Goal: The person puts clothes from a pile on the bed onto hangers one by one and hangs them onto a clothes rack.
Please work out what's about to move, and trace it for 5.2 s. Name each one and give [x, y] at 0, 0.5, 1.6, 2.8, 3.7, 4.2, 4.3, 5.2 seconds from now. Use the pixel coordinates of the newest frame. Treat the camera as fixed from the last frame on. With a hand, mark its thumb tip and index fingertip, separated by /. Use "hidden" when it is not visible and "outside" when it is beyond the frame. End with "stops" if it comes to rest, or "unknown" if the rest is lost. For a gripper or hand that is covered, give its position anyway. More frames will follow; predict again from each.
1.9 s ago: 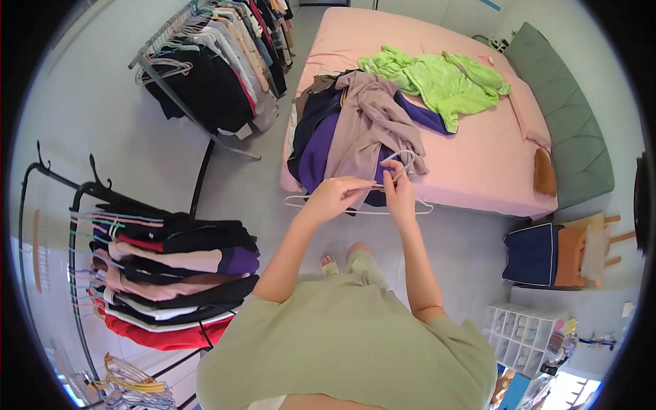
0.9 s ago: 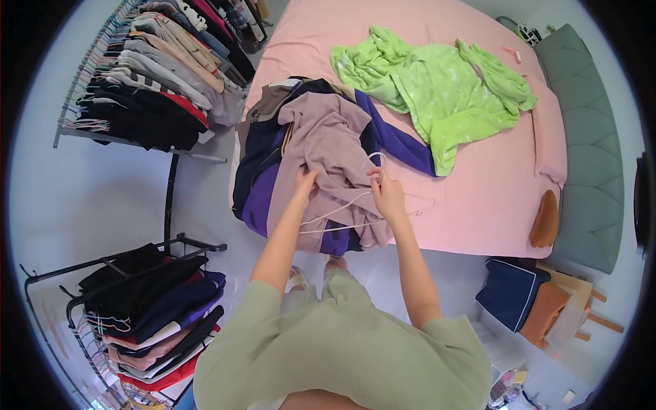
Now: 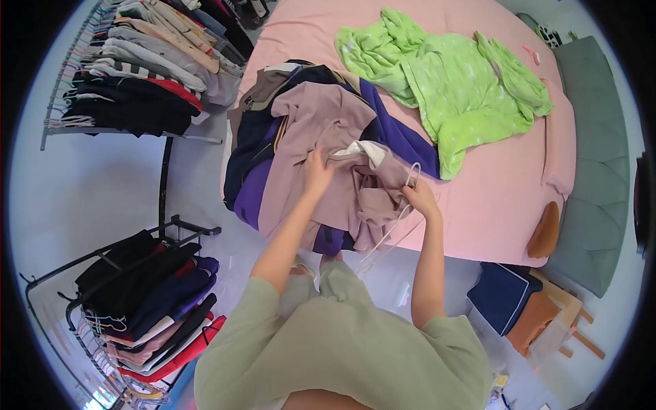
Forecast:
pale pink hanger: [411, 200] [412, 198] [243, 350] [170, 385] [198, 408] outside outside outside
mauve sweatshirt: [361, 193] [366, 202] [239, 303] [213, 378] [234, 385] [244, 382] [243, 381] [248, 397]
left hand: [329, 164]/[321, 146] [339, 195]/[338, 179] [180, 353]/[177, 351] outside outside/[203, 409] outside outside outside
right hand: [405, 189]/[404, 190] [399, 192]/[402, 188] [216, 345]/[212, 336] [160, 389]/[156, 384] outside/[191, 408] [195, 394]/[189, 388] [195, 386]/[188, 382] [199, 397]/[199, 399]

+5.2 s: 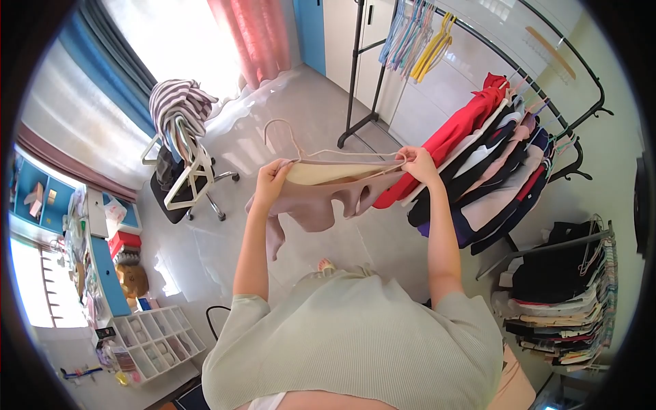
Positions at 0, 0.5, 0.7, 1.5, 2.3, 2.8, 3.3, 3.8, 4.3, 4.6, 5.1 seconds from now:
pale pink hanger: [301, 158] [318, 145] [327, 147] [359, 98] [381, 100] [414, 126] [439, 110] [469, 81] [492, 78] [503, 86] [507, 86]
mauve sweatshirt: [323, 199] [327, 193] [325, 195] [339, 163] [360, 147] [387, 162] [389, 178] [424, 137] [440, 130] [448, 129] [450, 128]
left hand: [289, 164]/[291, 166] [298, 151]/[298, 149] [308, 151]/[304, 154] [296, 117]/[289, 117] [319, 94]/[317, 87] [365, 129]/[373, 129] [398, 137]/[411, 123] [450, 100]/[458, 83] [472, 95]/[480, 82] [477, 106]/[487, 94] [475, 104]/[485, 93]
right hand: [403, 166]/[398, 160] [369, 144]/[368, 139] [360, 141]/[356, 137] [376, 97]/[376, 100] [401, 99]/[396, 102] [408, 129]/[404, 125] [425, 110]/[426, 104] [463, 76]/[464, 71] [481, 77]/[487, 75] [480, 80]/[495, 83] [474, 81]/[490, 77]

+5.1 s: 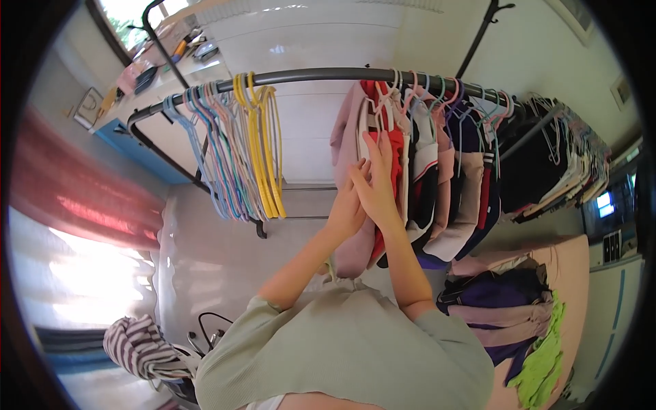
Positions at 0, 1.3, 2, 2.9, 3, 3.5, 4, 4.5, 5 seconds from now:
light blue hanger: hidden [184, 122] [172, 130] [353, 303] [386, 333] [450, 405] [502, 379] [523, 375] [534, 358]
left hand: [373, 193]/[374, 163] [202, 180]/[207, 176] [183, 185]/[183, 178] [297, 295]/[297, 291] [330, 320]/[332, 318] [430, 380]/[433, 378] [491, 360]/[493, 358] [512, 343]/[513, 342] [524, 325]/[529, 319]
right hand: [350, 169]/[366, 135] [192, 206]/[196, 179] [189, 196]/[191, 187] [401, 364]/[400, 357] [416, 382]/[416, 376] [434, 409]/[449, 406] [503, 371]/[504, 367] [517, 370]/[519, 367] [528, 355]/[529, 353]

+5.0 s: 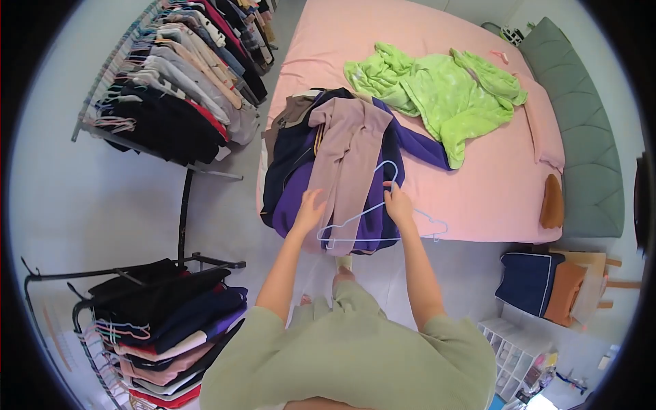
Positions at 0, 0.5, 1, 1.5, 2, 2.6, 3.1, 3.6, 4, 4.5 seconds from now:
light blue hanger: [390, 199] [373, 179] [384, 194] [357, 187] [307, 214] [261, 291] [200, 344] outside outside [197, 400]
mauve pants: [348, 159] [343, 165] [345, 178] [341, 184] [295, 205] [225, 284] [218, 352] [237, 365] [203, 382] [233, 353]
left hand: [324, 204]/[320, 189] [323, 182]/[313, 176] [334, 207]/[326, 197] [329, 180]/[331, 176] [283, 212]/[279, 200] [202, 336]/[193, 316] outside/[207, 405] outside outside [224, 404]/[216, 400]
right hand: [388, 191]/[389, 184] [366, 176]/[372, 178] [375, 200]/[380, 191] [355, 193]/[364, 189] [307, 215]/[297, 212] [245, 279]/[248, 280] [194, 354]/[196, 347] outside outside outside

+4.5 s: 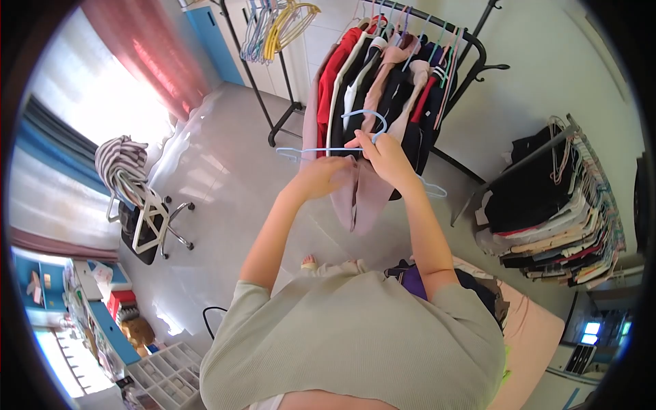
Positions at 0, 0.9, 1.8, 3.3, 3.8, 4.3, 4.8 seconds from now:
light blue hanger: [364, 150] [236, 141] [166, 147] [183, 117] [189, 143] [198, 126] [206, 126]
mauve pants: [357, 193] [264, 190] [227, 158] [225, 161] [224, 175] stops
left hand: [344, 182]/[345, 168] [228, 184]/[246, 183] [173, 188]/[178, 175] [199, 162]/[183, 159] [187, 152]/[187, 152] [203, 164]/[213, 159] [183, 159]/[190, 156]
right hand: [359, 136]/[356, 150] [267, 130]/[270, 114] [258, 123]/[258, 130] [205, 123]/[203, 129] [214, 152]/[208, 145] [220, 145]/[218, 141] [225, 141]/[226, 137]

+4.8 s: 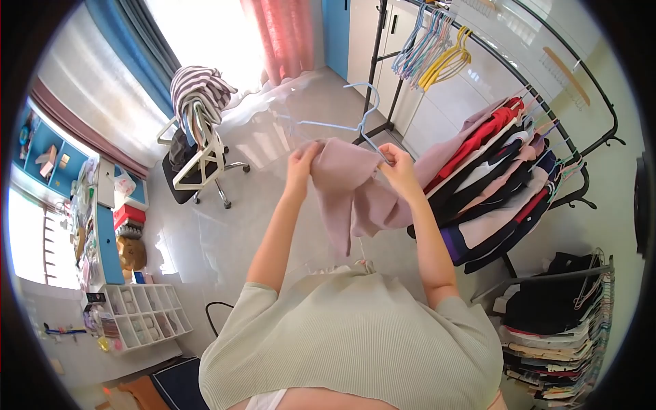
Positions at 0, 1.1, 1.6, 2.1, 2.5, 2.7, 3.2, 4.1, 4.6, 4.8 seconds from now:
light blue hanger: [361, 129] [390, 91] [391, 80] [420, 60] [387, 53] [352, 36] [346, 39] [358, 77] [388, 108] [406, 109]
mauve pants: [354, 187] [361, 161] [374, 149] [378, 139] [357, 141] [343, 120] [336, 123] [338, 119] [358, 124] [376, 126]
left hand: [312, 145]/[318, 145] [278, 125]/[276, 131] [357, 171]/[357, 170] [337, 157]/[345, 152] [315, 159]/[319, 152] [348, 157]/[356, 151] [333, 166]/[331, 163] [344, 167]/[349, 156] [358, 172]/[359, 166] [371, 177]/[373, 167]
right hand: [376, 157]/[377, 154] [420, 114]/[412, 106] [427, 105]/[415, 97] [453, 92]/[438, 83] [418, 80]/[404, 74] [385, 65]/[371, 59] [366, 64]/[358, 60] [358, 91]/[354, 82] [385, 118]/[386, 109] [400, 121]/[403, 113]

